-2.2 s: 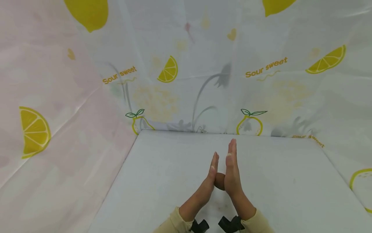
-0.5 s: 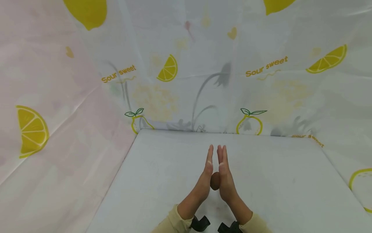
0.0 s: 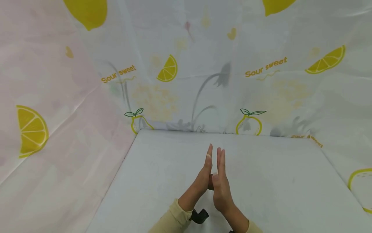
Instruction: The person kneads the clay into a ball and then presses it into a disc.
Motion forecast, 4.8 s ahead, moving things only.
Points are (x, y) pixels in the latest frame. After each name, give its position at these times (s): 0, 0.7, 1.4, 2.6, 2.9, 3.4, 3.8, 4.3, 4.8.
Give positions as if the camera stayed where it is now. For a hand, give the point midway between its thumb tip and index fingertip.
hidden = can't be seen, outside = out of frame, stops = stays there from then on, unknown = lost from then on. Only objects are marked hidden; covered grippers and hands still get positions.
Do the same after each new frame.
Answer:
brown clay ball: (212, 182) (220, 180) (208, 182) (210, 184) (210, 183) (218, 181) (217, 181) (209, 181) (217, 179)
left hand: (208, 150) (213, 157) (201, 151) (204, 152) (201, 150) (210, 158) (208, 154) (200, 148) (209, 156)
right hand: (217, 161) (229, 146) (212, 160) (212, 162) (212, 163) (224, 150) (221, 154) (213, 162) (223, 148)

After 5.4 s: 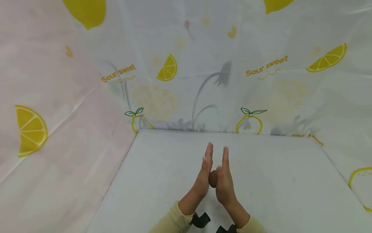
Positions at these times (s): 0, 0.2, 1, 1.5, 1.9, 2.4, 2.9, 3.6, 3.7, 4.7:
left hand: (205, 150) (204, 147) (210, 156) (202, 149) (202, 149) (206, 157) (197, 148) (206, 155) (209, 157) (206, 150)
right hand: (220, 157) (215, 162) (226, 147) (214, 158) (210, 162) (217, 146) (206, 162) (218, 153) (223, 148) (218, 161)

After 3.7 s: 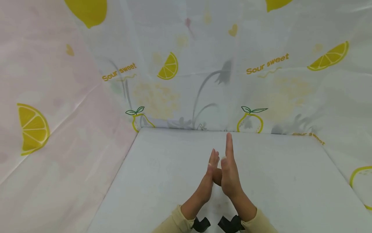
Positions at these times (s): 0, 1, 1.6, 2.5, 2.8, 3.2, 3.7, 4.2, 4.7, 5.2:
left hand: (209, 155) (207, 148) (209, 153) (211, 154) (214, 156) (210, 149) (211, 152) (214, 157) (208, 148) (213, 154)
right hand: (224, 146) (218, 159) (226, 148) (222, 154) (228, 147) (222, 159) (221, 159) (229, 147) (215, 164) (223, 154)

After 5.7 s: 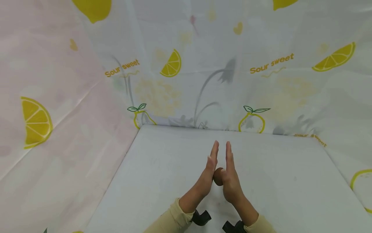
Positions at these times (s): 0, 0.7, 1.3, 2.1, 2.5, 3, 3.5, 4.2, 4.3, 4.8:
left hand: (211, 149) (215, 153) (212, 150) (217, 157) (214, 153) (212, 150) (216, 157) (214, 152) (216, 155) (214, 153)
right hand: (223, 156) (226, 157) (225, 156) (230, 149) (228, 154) (220, 164) (232, 150) (222, 163) (227, 158) (229, 154)

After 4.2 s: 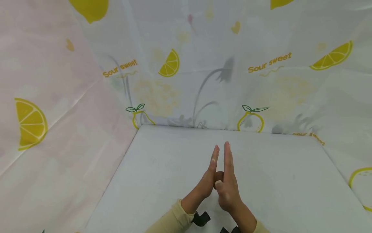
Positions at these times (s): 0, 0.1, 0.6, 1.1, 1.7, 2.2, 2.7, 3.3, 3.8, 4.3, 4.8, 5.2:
left hand: (213, 152) (214, 155) (212, 152) (211, 149) (209, 150) (207, 145) (212, 153) (208, 144) (213, 154) (209, 147) (212, 152) (212, 153)
right hand: (220, 163) (225, 157) (227, 154) (219, 165) (224, 153) (216, 164) (232, 147) (219, 162) (235, 146) (224, 158) (230, 151) (232, 148)

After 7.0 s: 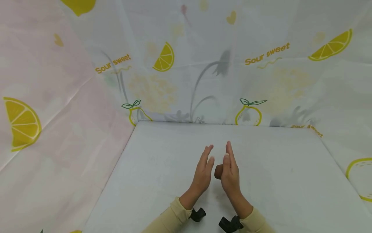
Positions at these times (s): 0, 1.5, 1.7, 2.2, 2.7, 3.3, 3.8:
left hand: (210, 151) (201, 162) (199, 162) (198, 165) stops
right hand: (224, 149) (223, 156) (222, 157) (220, 160) (213, 162) (213, 159) (213, 158)

